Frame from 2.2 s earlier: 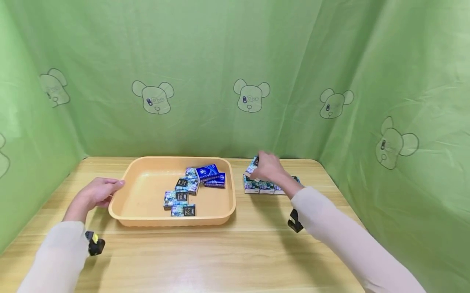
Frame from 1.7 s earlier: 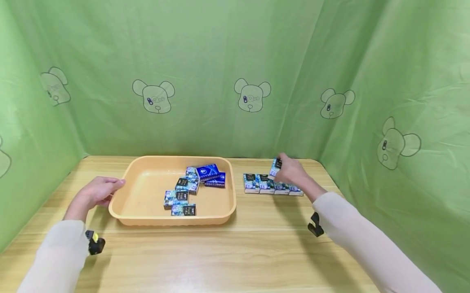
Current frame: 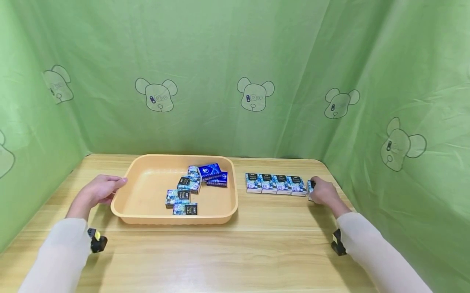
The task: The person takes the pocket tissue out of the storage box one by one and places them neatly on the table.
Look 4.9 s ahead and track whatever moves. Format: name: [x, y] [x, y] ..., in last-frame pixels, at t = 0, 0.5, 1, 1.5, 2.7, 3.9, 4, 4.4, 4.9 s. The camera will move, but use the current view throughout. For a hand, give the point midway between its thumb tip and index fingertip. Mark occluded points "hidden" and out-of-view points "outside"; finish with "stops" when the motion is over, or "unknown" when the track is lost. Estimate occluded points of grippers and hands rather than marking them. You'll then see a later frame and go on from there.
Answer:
right hand: [323, 186] [323, 186] [329, 190] [326, 190] [322, 185] [288, 167] [280, 166] [256, 167] [233, 175]

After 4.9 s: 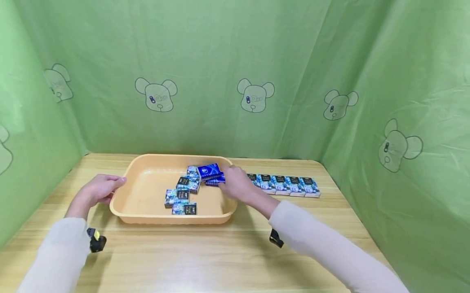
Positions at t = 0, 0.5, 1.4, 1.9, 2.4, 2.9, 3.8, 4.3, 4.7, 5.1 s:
blue floral pocket tissue pack: [184, 209] [184, 209] [184, 209] [184, 209] [186, 209] [191, 208] [201, 200] [216, 180] [239, 179] [245, 183]
right hand: [232, 175] [212, 192] [203, 209] [205, 210] [206, 209] [210, 207] [216, 195] [233, 178] [253, 178] [263, 183]

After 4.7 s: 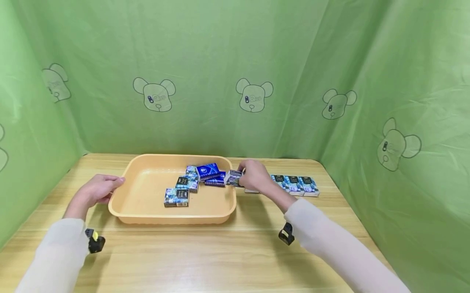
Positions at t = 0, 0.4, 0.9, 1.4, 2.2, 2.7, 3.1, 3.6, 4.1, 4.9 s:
blue floral pocket tissue pack: [238, 178] [243, 182] [250, 195] [251, 200] [254, 208] [253, 207] [249, 207] [248, 208] [248, 206] [247, 202]
right hand: [252, 178] [262, 183] [268, 195] [270, 199] [272, 205] [262, 207] [258, 209] [261, 206] [260, 204] [258, 201]

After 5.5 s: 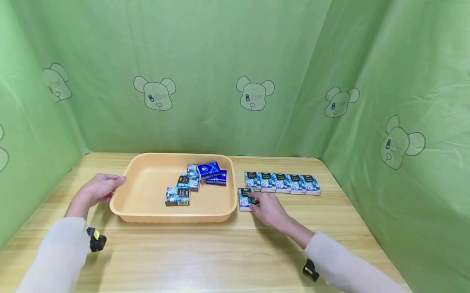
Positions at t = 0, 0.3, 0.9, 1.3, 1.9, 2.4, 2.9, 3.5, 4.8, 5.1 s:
blue floral pocket tissue pack: [178, 195] [178, 195] [178, 195] [178, 195] [178, 195] [178, 195] [178, 195] [178, 195] [194, 202] [201, 202]
right hand: [260, 199] [259, 198] [259, 198] [261, 197] [258, 187] [234, 181] [202, 188] [179, 190] [198, 197] [203, 195]

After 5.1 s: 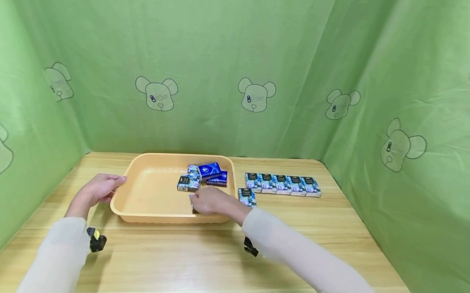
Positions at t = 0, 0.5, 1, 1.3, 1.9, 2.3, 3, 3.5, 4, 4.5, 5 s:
blue floral pocket tissue pack: [201, 203] [206, 203] [207, 201] [207, 202] [206, 202] [206, 201] [206, 203] [207, 203] [208, 197] [213, 180] [239, 174]
right hand: [204, 196] [213, 198] [218, 191] [214, 200] [214, 201] [216, 204] [219, 197] [219, 197] [219, 193] [226, 179] [251, 174]

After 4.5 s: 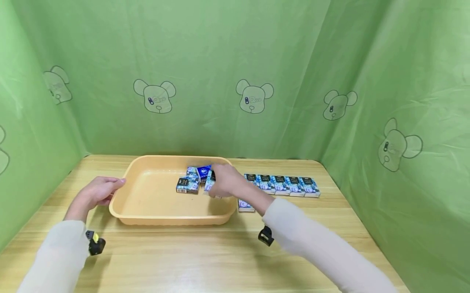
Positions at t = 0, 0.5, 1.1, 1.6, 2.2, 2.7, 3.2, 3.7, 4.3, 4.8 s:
blue floral pocket tissue pack: [211, 181] [238, 175] [260, 186] [262, 197] stops
right hand: [224, 181] [249, 175] [274, 184] [274, 194] stops

